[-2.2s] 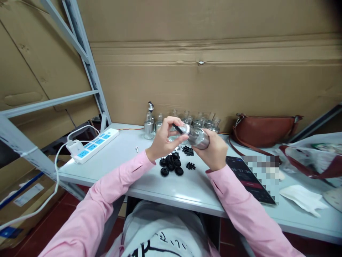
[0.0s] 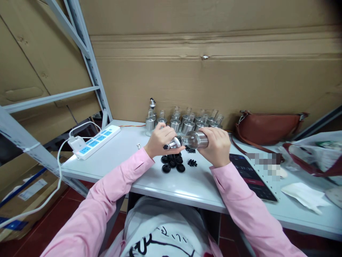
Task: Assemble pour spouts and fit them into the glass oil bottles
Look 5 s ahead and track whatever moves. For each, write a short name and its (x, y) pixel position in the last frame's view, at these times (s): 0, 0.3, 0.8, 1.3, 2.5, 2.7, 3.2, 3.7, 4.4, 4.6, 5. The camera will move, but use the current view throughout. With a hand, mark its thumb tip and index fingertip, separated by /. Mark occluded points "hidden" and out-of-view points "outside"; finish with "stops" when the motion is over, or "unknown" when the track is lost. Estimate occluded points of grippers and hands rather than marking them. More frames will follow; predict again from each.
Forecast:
glass oil bottle with steel sleeve: (198, 139) (197, 140) (194, 139) (189, 132) (163, 120) (163, 120) (163, 121) (162, 117) stops
silver pour spout: (174, 143) (173, 144) (175, 145) (174, 130) (167, 112) (168, 114) (168, 113) (175, 142) (175, 144) stops
black spout lever cap: (167, 146) (166, 149) (169, 151) (169, 135) hidden hidden hidden (175, 147) (179, 146) (182, 148) (184, 144)
black round spout collar: (178, 141) (178, 141) (178, 143) (178, 126) hidden hidden hidden hidden hidden hidden hidden
left hand: (185, 147)/(175, 141) (183, 147)/(175, 140) (185, 147)/(183, 140) (180, 131)/(179, 128) (168, 116)/(166, 112) (169, 118)/(166, 114) (169, 117)/(167, 112) (174, 144)/(176, 132) (178, 146)/(177, 141) (181, 149)/(178, 143) (179, 144)/(176, 141)
right hand: (200, 140)/(198, 131) (198, 141)/(197, 131) (187, 144)/(193, 132) (184, 141)/(194, 125) (197, 134)/(202, 125) (196, 135)/(200, 126) (196, 135)/(200, 126) (174, 150)/(176, 145) (178, 149)/(178, 146) (176, 149)/(184, 150) (183, 148)/(185, 151)

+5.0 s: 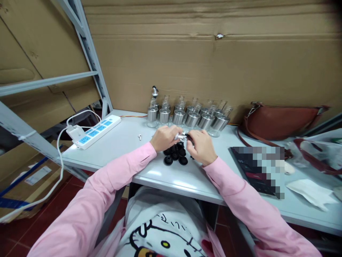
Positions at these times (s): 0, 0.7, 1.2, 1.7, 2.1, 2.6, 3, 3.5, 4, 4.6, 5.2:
silver pour spout: (180, 136) (174, 132) (175, 133) (181, 134) (182, 135) (180, 134) (181, 134) (181, 134) (180, 135) stops
black spout lever cap: (188, 136) (195, 136) (192, 138) hidden hidden hidden hidden hidden hidden hidden hidden
small black spout plug: hidden hidden hidden (185, 135) (186, 137) (190, 160) (193, 164) (197, 151) (193, 150) (190, 153) (190, 155)
left hand: (182, 136)/(179, 133) (173, 132)/(174, 130) (180, 135)/(176, 130) stops
right hand: (187, 140)/(188, 144) (196, 137)/(194, 136) (194, 137)/(193, 138) (184, 137)/(182, 135) (189, 133)/(189, 143) (189, 144)/(190, 146) (192, 168)/(191, 164) (202, 152)/(198, 152) (194, 150)/(191, 153) (188, 155)/(189, 156) (190, 157)/(190, 156)

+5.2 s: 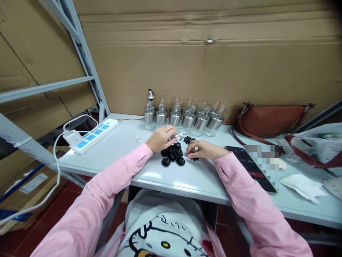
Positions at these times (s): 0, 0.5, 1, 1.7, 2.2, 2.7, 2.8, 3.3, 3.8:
silver pour spout: (175, 136) (179, 134) (177, 140) (175, 138) (174, 137) (165, 143) stops
black round spout collar: hidden (182, 136) (180, 139) (180, 137) (181, 141) (175, 142) (181, 143) (187, 134) (177, 153)
left hand: (177, 138)/(177, 136) (178, 134)/(176, 134) (183, 147)/(183, 135) (183, 145)/(178, 136) (182, 139)/(175, 142) (178, 137)/(169, 144) (168, 122)/(163, 135) (165, 136)/(165, 125) (164, 145)/(167, 128)
right hand: (187, 157)/(188, 157) (184, 136)/(181, 137) (183, 138)/(184, 139) (180, 140)/(182, 140) (179, 144)/(179, 143) (181, 148)/(176, 151) (184, 147)/(181, 150) (191, 136)/(188, 132) (176, 159)/(175, 155)

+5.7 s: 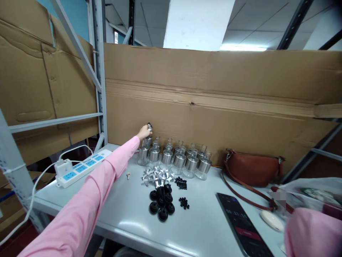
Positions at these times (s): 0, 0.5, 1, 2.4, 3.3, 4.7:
glass oil bottle with steel sleeve: (147, 143) (158, 117) (181, 157) (196, 171) (185, 172) (144, 149)
silver pour spout with black cap: (149, 128) (148, 98) (167, 143) (182, 171) (178, 167) (144, 140)
left hand: (153, 131)/(152, 128) (157, 106)/(151, 98) (182, 151)/(168, 141) (187, 178)/(181, 167) (182, 170)/(184, 161) (148, 144)/(148, 139)

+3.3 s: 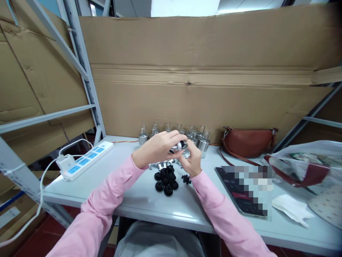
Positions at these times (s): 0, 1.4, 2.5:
glass oil bottle with steel sleeve: (186, 151) (143, 136) (145, 132)
silver pour spout with black cap: (179, 146) (142, 127) (152, 158)
left hand: (182, 150)/(184, 142) (147, 131)/(146, 126) (154, 168)/(151, 152)
right hand: (177, 150)/(177, 147) (181, 145)/(186, 134) (157, 160)/(158, 155)

